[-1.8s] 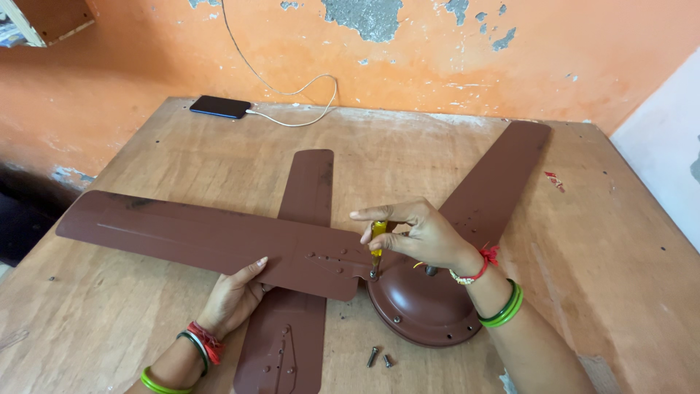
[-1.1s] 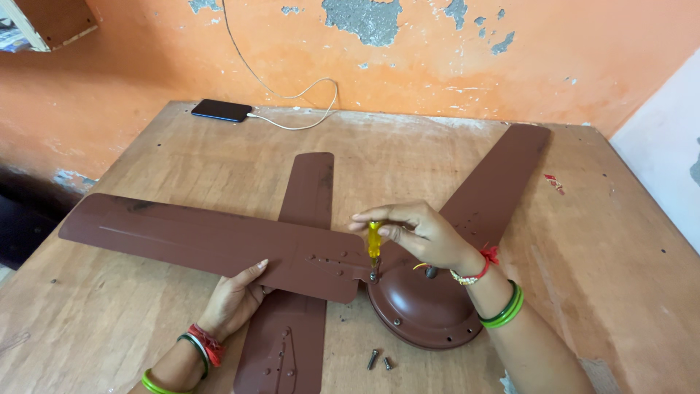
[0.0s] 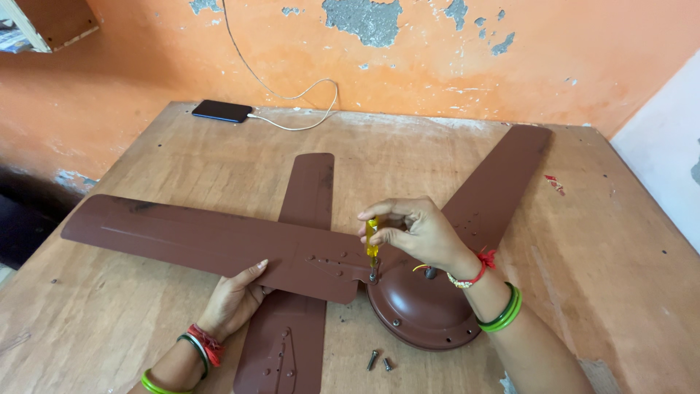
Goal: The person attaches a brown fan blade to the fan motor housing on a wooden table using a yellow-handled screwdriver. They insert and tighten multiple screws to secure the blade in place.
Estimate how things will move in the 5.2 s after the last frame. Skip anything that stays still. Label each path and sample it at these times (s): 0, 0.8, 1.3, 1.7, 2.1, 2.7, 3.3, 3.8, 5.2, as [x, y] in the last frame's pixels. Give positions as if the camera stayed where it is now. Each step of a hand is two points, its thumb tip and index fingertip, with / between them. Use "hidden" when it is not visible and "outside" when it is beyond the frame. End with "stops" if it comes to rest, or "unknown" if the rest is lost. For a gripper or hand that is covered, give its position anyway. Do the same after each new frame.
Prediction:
right hand: [377, 234]/[360, 216] [376, 227]/[377, 211] [376, 227]/[376, 211] [375, 229]/[362, 208] [382, 229]/[363, 215] [380, 229]/[368, 216] [383, 220]/[371, 208] [382, 225]/[369, 213] [378, 229]/[367, 218]

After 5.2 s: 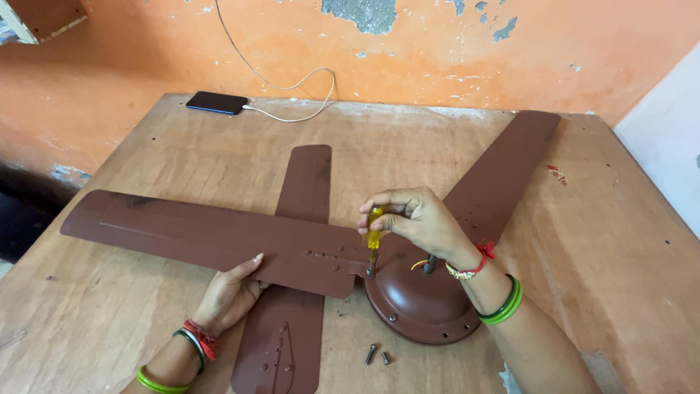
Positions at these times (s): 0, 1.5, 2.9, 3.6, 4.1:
right hand: [376, 222]/[364, 211] [378, 212]/[367, 196] [375, 227]/[356, 211] [373, 219]/[358, 202] [382, 223]/[353, 196]

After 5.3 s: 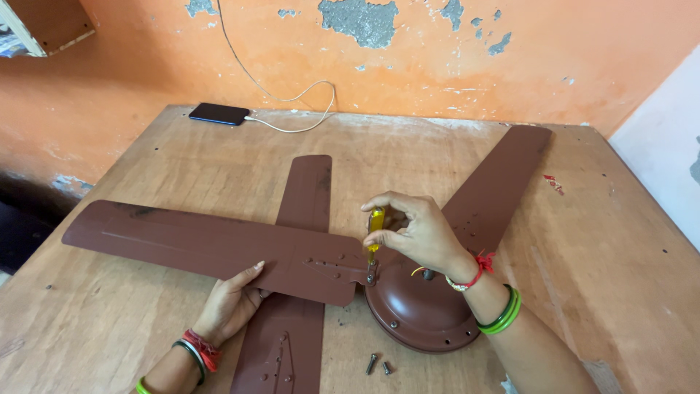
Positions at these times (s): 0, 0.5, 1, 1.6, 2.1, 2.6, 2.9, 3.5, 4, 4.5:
right hand: [366, 241]/[364, 212] [367, 241]/[363, 214] [368, 239]/[360, 213] [379, 228]/[360, 207] [372, 232]/[371, 223] [366, 239]/[377, 215] [375, 232]/[357, 213] [375, 232]/[358, 214] [378, 240]/[359, 228] [373, 246]/[357, 232]

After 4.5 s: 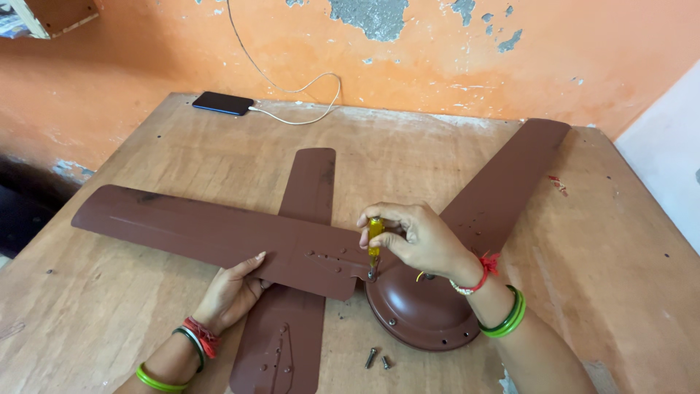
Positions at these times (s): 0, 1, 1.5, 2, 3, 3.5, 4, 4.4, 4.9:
yellow-handled screwdriver: [374, 240] [371, 240] [382, 235] [395, 213] [389, 221] [385, 230] [384, 233] [379, 231] [379, 231]
right hand: [377, 240]/[362, 226] [374, 239]/[361, 223] [380, 232]/[364, 211] [395, 204]/[385, 184] [396, 222]/[372, 199] [390, 228]/[369, 206] [388, 230]/[366, 209] [373, 242]/[367, 210] [385, 232]/[363, 205]

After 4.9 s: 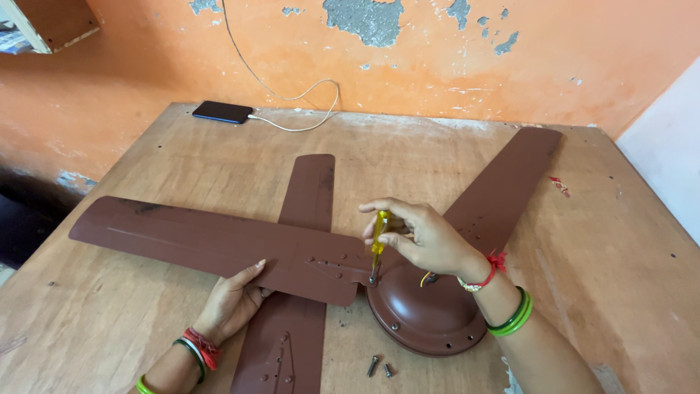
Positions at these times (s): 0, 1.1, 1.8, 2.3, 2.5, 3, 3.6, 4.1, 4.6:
right hand: [385, 237]/[362, 211] [376, 242]/[355, 208] [375, 243]/[357, 203] [377, 241]/[364, 212] [376, 240]/[358, 211] [388, 237]/[357, 205] [376, 248]/[365, 227] [378, 234]/[359, 204] [379, 240]/[362, 216]

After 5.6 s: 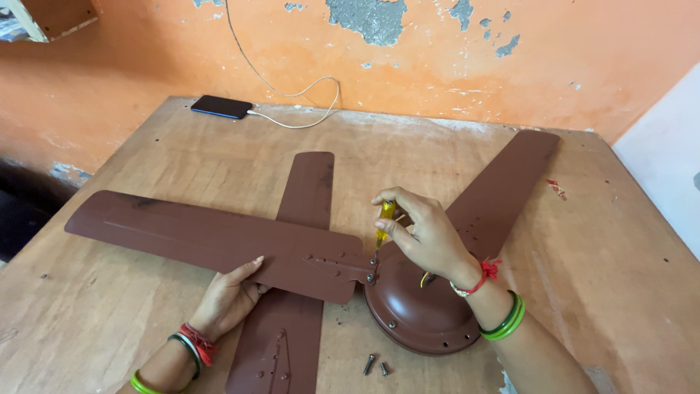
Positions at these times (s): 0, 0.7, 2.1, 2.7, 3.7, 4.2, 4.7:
yellow-handled screwdriver: [384, 225] [381, 228] [380, 224] [379, 224] [381, 231] [378, 233] [374, 237]
brown fan blade: [214, 242] [213, 242] [213, 242] [213, 241] [216, 239] [231, 242] [231, 242]
left hand: [256, 258]/[266, 248] [255, 258]/[266, 249] [255, 256]/[266, 247] [256, 255]/[266, 248] [249, 255]/[267, 259] [257, 276]/[261, 283] [312, 281]/[319, 267]
right hand: [379, 220]/[379, 204] [376, 229]/[365, 203] [386, 223]/[363, 196] [386, 222]/[366, 199] [388, 226]/[369, 204] [386, 229]/[365, 207] [378, 235]/[358, 216]

